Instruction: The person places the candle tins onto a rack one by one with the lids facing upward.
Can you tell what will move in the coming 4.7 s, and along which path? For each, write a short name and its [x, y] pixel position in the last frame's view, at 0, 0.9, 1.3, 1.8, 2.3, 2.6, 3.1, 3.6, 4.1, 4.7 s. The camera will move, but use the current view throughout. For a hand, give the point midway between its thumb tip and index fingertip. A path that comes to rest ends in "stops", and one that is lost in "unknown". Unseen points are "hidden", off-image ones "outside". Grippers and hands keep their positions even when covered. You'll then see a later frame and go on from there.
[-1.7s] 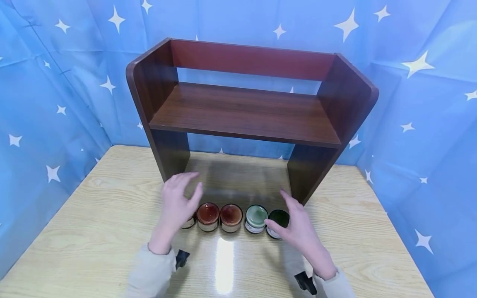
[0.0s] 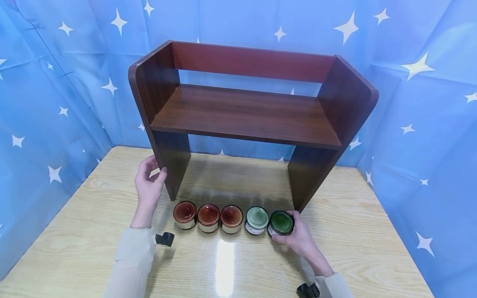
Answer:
dark green candle jar with black lid: [281, 224] [289, 209] [291, 198] [287, 181] [275, 155] [262, 137] [233, 111] [206, 97] [192, 90] [186, 90]
right hand: [285, 226] [295, 212] [296, 199] [293, 181] [279, 156] [266, 138] [238, 112] [213, 98] [200, 88] [193, 83]

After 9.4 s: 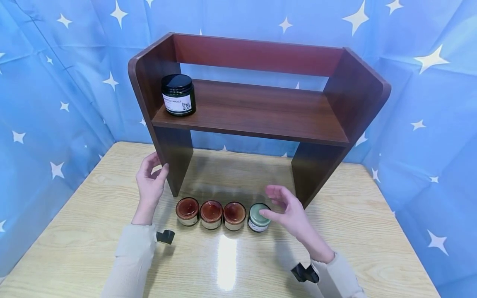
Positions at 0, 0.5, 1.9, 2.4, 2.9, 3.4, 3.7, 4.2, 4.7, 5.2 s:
light green candle jar with black lid: [259, 217] [259, 217] [260, 218] [260, 217] [267, 206] [271, 184] [269, 166] [256, 141] [249, 109] [242, 95]
right hand: [269, 201] [270, 214] [264, 221] [264, 221] [272, 209] [276, 187] [273, 170] [260, 144] [253, 110] [246, 98]

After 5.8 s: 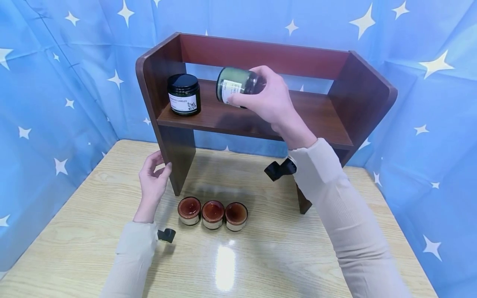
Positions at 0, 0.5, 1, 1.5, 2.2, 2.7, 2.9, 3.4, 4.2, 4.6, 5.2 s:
light green candle jar with black lid: [238, 86] [234, 84] [231, 86] [227, 94] [222, 95] stops
right hand: [244, 86] [241, 82] [237, 82] [232, 88] [226, 89] [230, 90] [234, 93] [245, 102] [251, 129] [253, 144] [252, 166]

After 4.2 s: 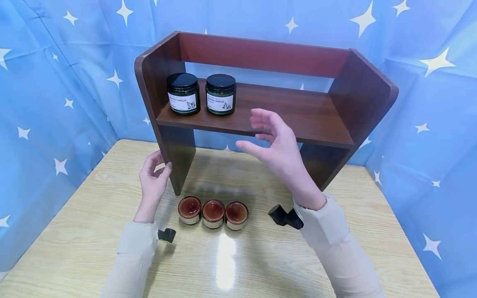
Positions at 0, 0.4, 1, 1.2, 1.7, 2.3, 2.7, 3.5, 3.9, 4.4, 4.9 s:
right hand: [251, 128] [253, 143] [252, 166] [253, 172] [253, 189] [247, 207] [245, 217] [244, 219] [243, 218] [243, 218] [245, 213]

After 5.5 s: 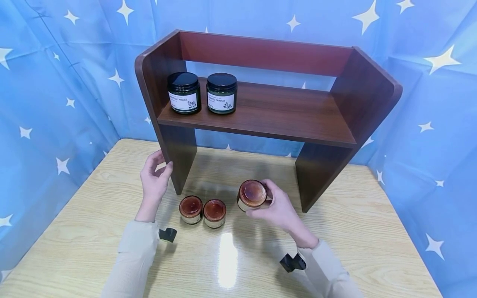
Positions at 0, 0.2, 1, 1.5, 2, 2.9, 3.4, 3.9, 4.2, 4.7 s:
amber candle jar with black lid: [252, 195] [255, 191] [268, 166] [280, 141] [274, 117] [270, 87] [271, 80] [269, 87] [266, 88] [260, 91]
right hand: [255, 201] [259, 196] [270, 170] [282, 143] [277, 118] [277, 88] [278, 81] [274, 82] [274, 80] [264, 81]

